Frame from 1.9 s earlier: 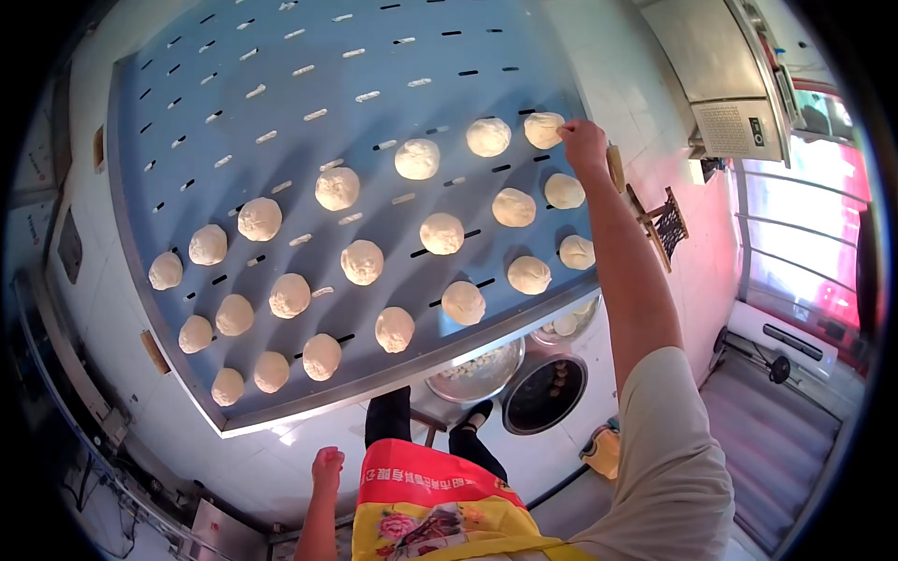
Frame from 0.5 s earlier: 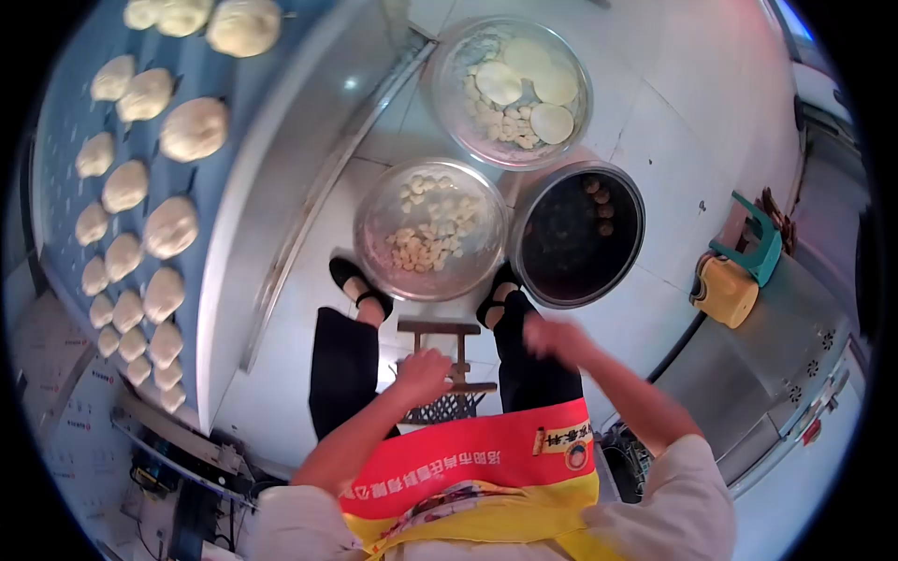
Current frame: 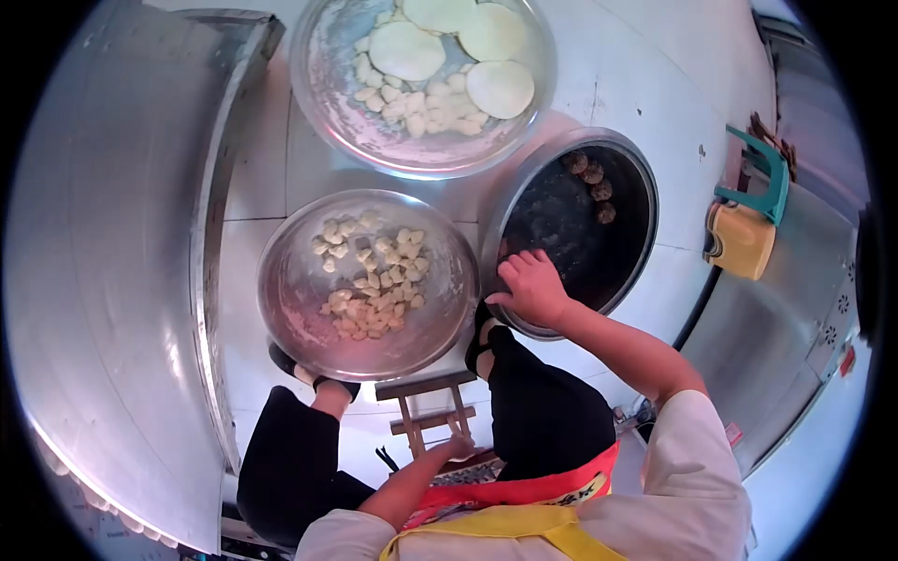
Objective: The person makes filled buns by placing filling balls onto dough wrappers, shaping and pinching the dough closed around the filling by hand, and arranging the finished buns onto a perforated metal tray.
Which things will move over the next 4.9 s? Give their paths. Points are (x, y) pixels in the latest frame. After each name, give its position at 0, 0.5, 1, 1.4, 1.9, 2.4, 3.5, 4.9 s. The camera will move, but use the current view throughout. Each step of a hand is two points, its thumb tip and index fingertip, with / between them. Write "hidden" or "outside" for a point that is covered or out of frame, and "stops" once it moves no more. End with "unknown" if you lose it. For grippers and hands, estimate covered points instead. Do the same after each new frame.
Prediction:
white dough wrapper / bun: (500, 88) (500, 88) (500, 88) (500, 88) (500, 88) (494, 110) (448, 225) outside
brown filling ball: (575, 163) (575, 163) (575, 163) (575, 163) hidden hidden (562, 165) outside
black filling pot: (572, 231) (586, 221) (611, 212) (597, 215) (609, 203) stops
wooden folding stool: (435, 419) (431, 408) (425, 382) (425, 382) (425, 382) (425, 382) (425, 382) hidden
left hand: (477, 458)/(474, 444) (474, 446)/(475, 443) (423, 373)/(421, 375) (418, 234)/(408, 192) (433, 210)/(422, 176) (430, 189)/(418, 164) (383, 201)/(432, 185) outside
right hand: (497, 306)/(506, 272) (534, 314)/(528, 285) (553, 307)/(576, 271) (558, 308)/(557, 298) (507, 87)/(500, 71) (500, 85)/(491, 76) (540, 164)/(548, 157) outside

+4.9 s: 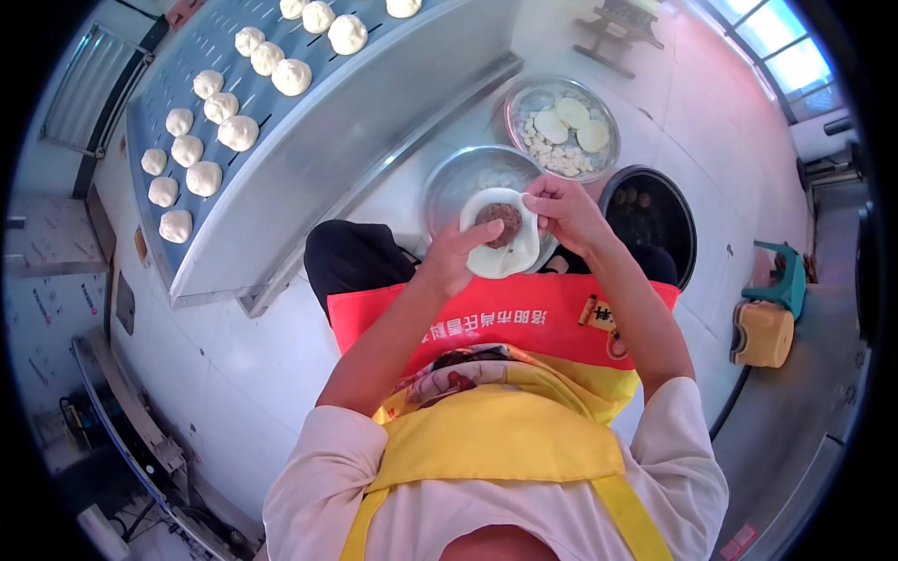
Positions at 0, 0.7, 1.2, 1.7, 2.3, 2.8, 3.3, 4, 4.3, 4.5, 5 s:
white dough wrapper / bun: (500, 236) (504, 221) (512, 222) stops
brown filling ball: (498, 223) (509, 205) (521, 209) (515, 210) (510, 224) (510, 221) (512, 223) (515, 224) (511, 210) stops
left hand: (499, 224)/(509, 202) (505, 204)/(508, 183) (514, 206)/(514, 193) (509, 203)/(507, 189) (505, 212)/(508, 196) (509, 210)/(515, 192) (506, 218)/(513, 208) (513, 219)/(517, 205) (506, 213)/(506, 200) (507, 215)/(509, 202) (482, 200)/(499, 200)
right hand: (527, 196)/(526, 201) (524, 196)/(526, 191) (530, 202)/(533, 198) (524, 204)/(526, 195) (520, 218)/(524, 210) (523, 215)/(527, 207) (520, 223)/(525, 219) (527, 230)/(533, 220) (523, 223)/(525, 212) stops

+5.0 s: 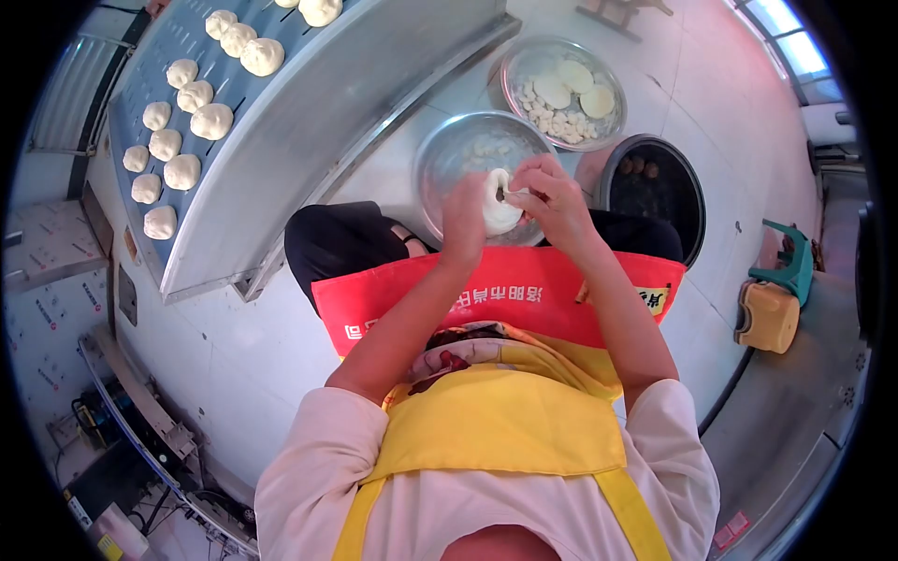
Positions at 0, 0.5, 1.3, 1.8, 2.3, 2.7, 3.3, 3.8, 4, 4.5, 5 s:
white dough wrapper / bun: (501, 202) (497, 208) (486, 221) (494, 200) (506, 192) (502, 184) (507, 197) (513, 191) (511, 190) (508, 203) (502, 201)
left hand: (469, 177)/(489, 175) (481, 170)/(500, 177) (478, 164)/(499, 196) (470, 159)/(502, 177) (473, 136)/(512, 147) (471, 139)/(503, 141) (499, 159)/(517, 156) (485, 149)/(520, 155) (488, 150)/(510, 153) (486, 154)/(515, 166) (476, 156)/(507, 156)
right hand: (511, 196)/(514, 191) (508, 209)/(510, 200) (491, 220)/(502, 210) (486, 205)/(504, 155) (477, 183)/(485, 149) (472, 180)/(480, 145) (479, 182)/(485, 155) (484, 180)/(488, 157) (483, 177)/(489, 151) (482, 190)/(481, 165) (474, 192)/(473, 164)

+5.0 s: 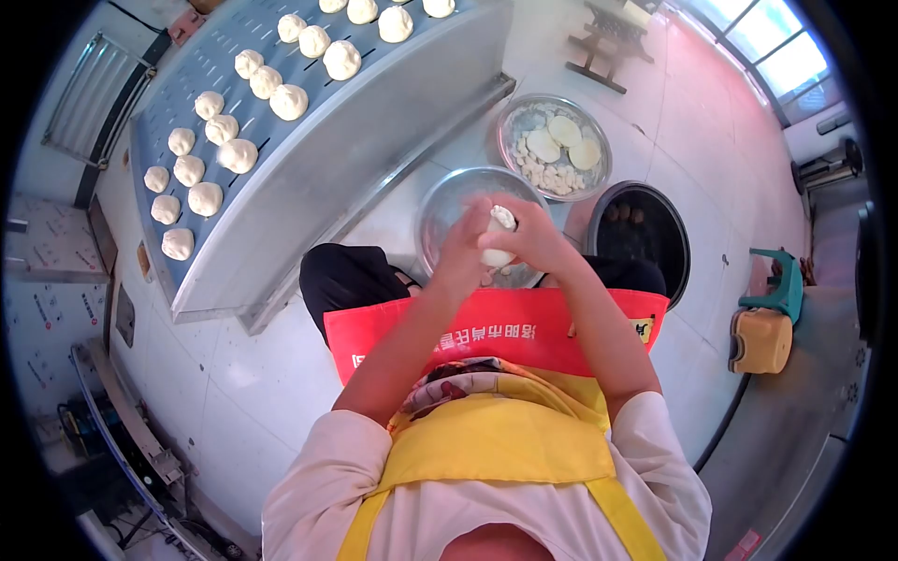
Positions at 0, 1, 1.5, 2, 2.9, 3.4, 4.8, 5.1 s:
white dough wrapper / bun: (498, 240) (477, 227) (461, 223) (482, 210) (493, 209) (491, 224) (348, 278) (314, 273)
left hand: (477, 202)/(502, 203) (446, 195)/(476, 196) (405, 193)/(463, 182) (478, 236)/(499, 216) (444, 178)/(501, 185) (460, 172)/(508, 195) (290, 236)/(355, 221) (262, 242)/(316, 226)
right hand: (476, 231)/(474, 209) (480, 224)/(497, 212) (482, 214)/(489, 203) (499, 196)/(503, 212) (477, 248)/(499, 181) (478, 253)/(478, 202) (330, 314)/(322, 238) (299, 306)/(289, 235)

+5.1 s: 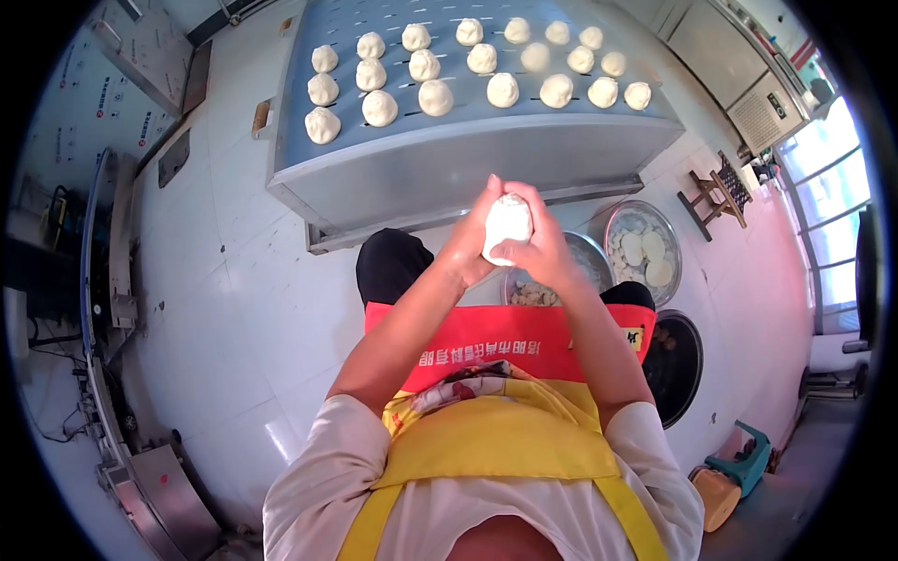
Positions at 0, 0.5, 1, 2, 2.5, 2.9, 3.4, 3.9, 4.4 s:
white dough wrapper / bun: (507, 229) (501, 232) (511, 236) (514, 251) (510, 240) (487, 217) (489, 176) (358, 32) (327, 44)
left hand: (481, 177)/(523, 198) (476, 181)/(514, 197) (481, 189)/(521, 206) (489, 197)/(532, 215) (471, 204)/(516, 214) (459, 173)/(499, 188) (328, 152)/(309, 174) (309, 159)/(293, 170) (303, 159)/(292, 164)
right hand: (487, 243)/(503, 189) (479, 245)/(493, 188) (491, 260)/(508, 201) (500, 276)/(513, 211) (492, 275)/(508, 208) (485, 241)/(476, 188) (487, 189)/(488, 157) (355, 39)/(355, 23) (328, 48)/(320, 37)

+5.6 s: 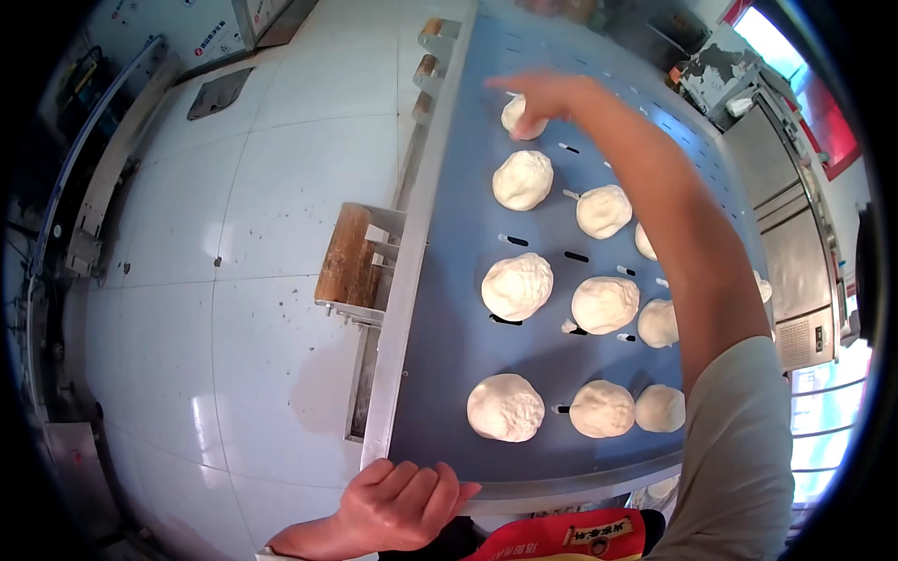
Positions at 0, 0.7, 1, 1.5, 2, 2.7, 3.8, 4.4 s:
round white dough wrapper: (667, 466) (667, 466) (667, 466) (667, 466) (667, 466) (666, 466) (698, 482) (641, 548)
left hand: (465, 481)/(433, 481) (466, 485)/(441, 480) (462, 483)/(438, 491) (512, 511)/(498, 512) (670, 526)/(667, 517) (624, 525)/(627, 509) (647, 495)/(635, 493) (643, 527)/(631, 532)
right hand: (522, 126)/(497, 88) (499, 120)/(515, 103) (562, 64)/(582, 19) (680, 528)/(673, 518) (604, 516)/(606, 513) (658, 472)/(654, 476) (695, 488)/(697, 480) (655, 540)/(653, 538)

